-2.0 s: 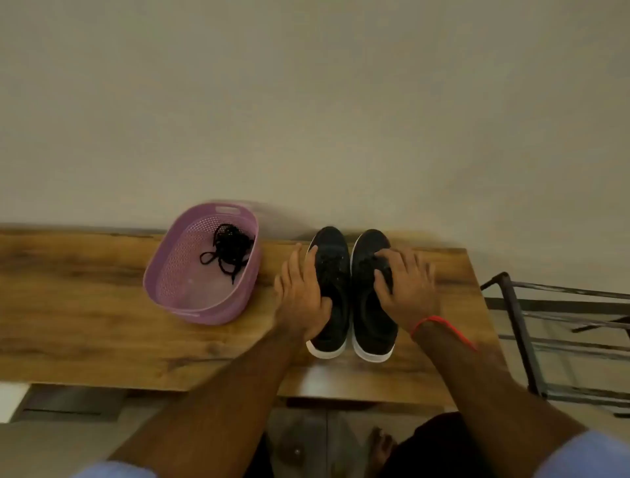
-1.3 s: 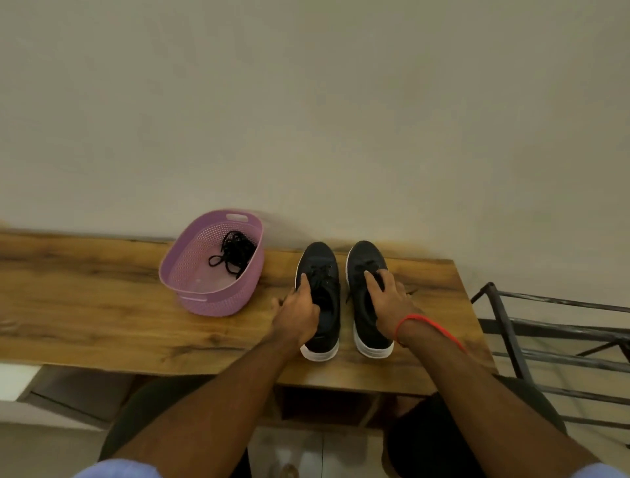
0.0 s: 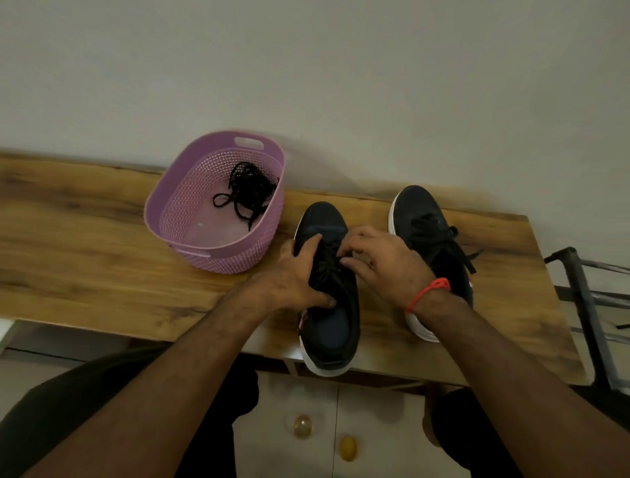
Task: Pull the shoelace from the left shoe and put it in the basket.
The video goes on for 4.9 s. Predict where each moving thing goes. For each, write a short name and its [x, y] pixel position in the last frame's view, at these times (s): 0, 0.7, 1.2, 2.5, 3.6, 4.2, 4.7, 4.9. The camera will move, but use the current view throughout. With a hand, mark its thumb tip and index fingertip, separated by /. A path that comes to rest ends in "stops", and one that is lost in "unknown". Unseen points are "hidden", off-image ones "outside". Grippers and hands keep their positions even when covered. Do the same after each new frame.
black shoelace: [331, 260] [338, 260] [344, 251] [347, 251] [333, 262] stops
left hand: [332, 304]/[316, 229] [335, 314]/[332, 220] [338, 309]/[329, 229] [326, 293]/[323, 226] [330, 259]/[331, 259] [332, 262]/[332, 260] [330, 258]/[325, 257] [338, 265]/[342, 256]
right hand: [342, 257]/[336, 254] [347, 254]/[346, 255] [385, 215]/[382, 222] [374, 220]/[372, 228] [332, 268]/[335, 263] [336, 269]/[339, 263] stops

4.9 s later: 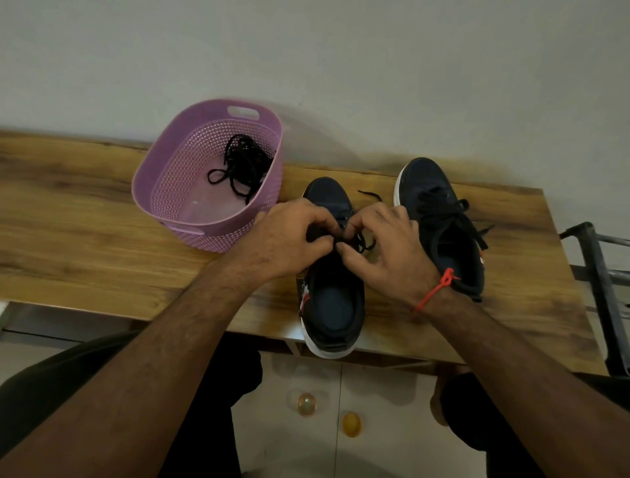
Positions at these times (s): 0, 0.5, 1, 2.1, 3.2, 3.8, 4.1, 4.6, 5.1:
black shoelace: [338, 238] [336, 230] [340, 230] [335, 238] [348, 235] [347, 227] [347, 225] [342, 218] [346, 219]
left hand: [340, 240]/[345, 232] [327, 212]/[333, 222] [255, 114]/[274, 139] [336, 233]/[333, 231] [342, 233]/[332, 251] [334, 228]/[341, 241] [319, 209]/[331, 215] [309, 158]/[316, 185] [243, 115]/[265, 119]
right hand: [340, 246]/[346, 237] [351, 237]/[350, 240] [440, 160]/[434, 164] [339, 240]/[339, 240] [354, 242]/[352, 244] [358, 228]/[353, 231] [371, 199]/[378, 234] [360, 216]/[359, 226] [458, 143]/[419, 135]

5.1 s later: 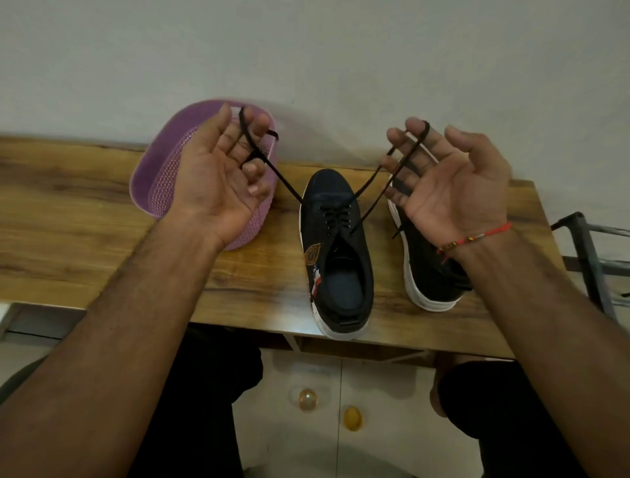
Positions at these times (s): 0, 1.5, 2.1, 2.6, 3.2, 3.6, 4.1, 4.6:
black shoelace: [339, 213] [341, 216] [342, 213] [349, 213] [336, 207] [350, 217] [341, 216] [332, 218]
left hand: [236, 115]/[257, 118] [319, 245]/[325, 181] [323, 195]/[322, 192] [337, 211]/[338, 204] [315, 178]/[304, 178] [350, 230]/[343, 217] [336, 223]/[317, 170] [327, 220]/[317, 172]
right hand: [444, 136]/[407, 130] [367, 235]/[356, 184] [353, 227]/[368, 221] [356, 229]/[370, 223] [354, 229]/[367, 223] [353, 229]/[367, 224] [355, 227]/[353, 211] [332, 233]/[333, 218]

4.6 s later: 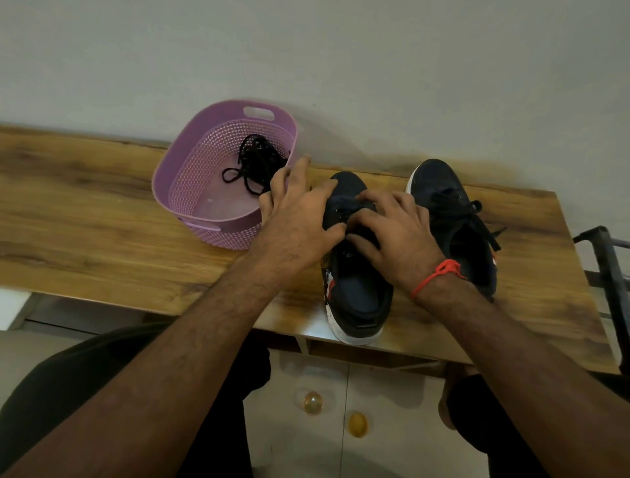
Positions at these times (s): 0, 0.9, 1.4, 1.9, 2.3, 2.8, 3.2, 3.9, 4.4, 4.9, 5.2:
black shoelace: [349, 223] [373, 209] [351, 227] [362, 217] [365, 219] [368, 226] [369, 225] [362, 219] [367, 220] [371, 226] [346, 219]
left hand: [344, 225]/[336, 176] [341, 226]/[335, 180] [345, 226]/[335, 181] [357, 226]/[363, 197] [343, 229]/[354, 198] [367, 234]/[363, 214] [365, 235]/[362, 223] [349, 205]/[357, 181] [360, 213]/[358, 212] [369, 234]/[369, 225] [327, 178]/[330, 167]
right hand: [348, 237]/[350, 222] [434, 168]/[434, 167] [351, 236]/[356, 230] [366, 214]/[378, 208] [391, 226]/[397, 213] [373, 228]/[385, 226] [371, 232]/[385, 231] [376, 231]/[388, 225] stops

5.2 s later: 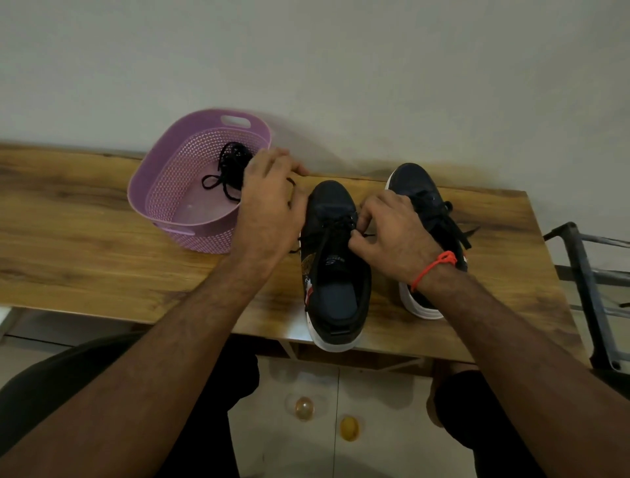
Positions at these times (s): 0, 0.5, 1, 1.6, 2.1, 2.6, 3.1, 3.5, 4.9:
black shoelace: [320, 223] [312, 221] [336, 226] [347, 216] [352, 211] [336, 222] [327, 226] [335, 224] [343, 222]
left hand: [300, 184]/[303, 174] [294, 178]/[294, 169] [323, 227]/[320, 189] [322, 226]/[317, 183] [321, 226]/[319, 190] [319, 226]/[318, 196] [319, 227]/[317, 198] [325, 227]/[328, 194] [337, 224]/[342, 205]
right hand: [350, 234]/[362, 229] [351, 236]/[358, 230] [353, 237]/[333, 220] [370, 196]/[375, 195] [380, 184]/[382, 184] [352, 202]/[354, 206] [326, 231]/[331, 228] [338, 214]/[356, 184] [353, 235]/[350, 212]

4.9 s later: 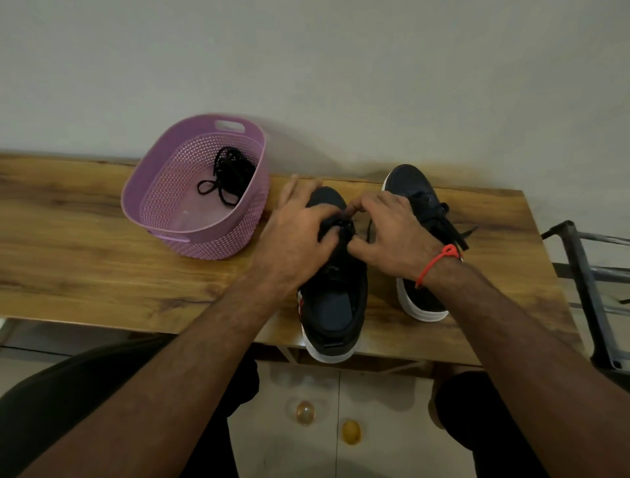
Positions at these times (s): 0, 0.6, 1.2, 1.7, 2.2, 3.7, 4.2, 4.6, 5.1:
black shoelace: [339, 226] [331, 226] [320, 209] [313, 223] [328, 230] [332, 229] [349, 211] [325, 230] [337, 235]
left hand: [333, 228]/[338, 209] [315, 207]/[316, 191] [283, 174]/[280, 171] [296, 184]/[291, 181] [311, 225]/[284, 169] [307, 234]/[286, 175] [306, 232]/[286, 176] [301, 236]/[289, 180] [336, 242]/[341, 219]
right hand: [349, 239]/[346, 216] [348, 241]/[345, 213] [350, 239]/[346, 212] [350, 241]/[345, 213] [346, 238]/[322, 215] [345, 200]/[348, 185] [391, 167]/[394, 162] [341, 229]/[337, 201] [342, 236]/[339, 223]

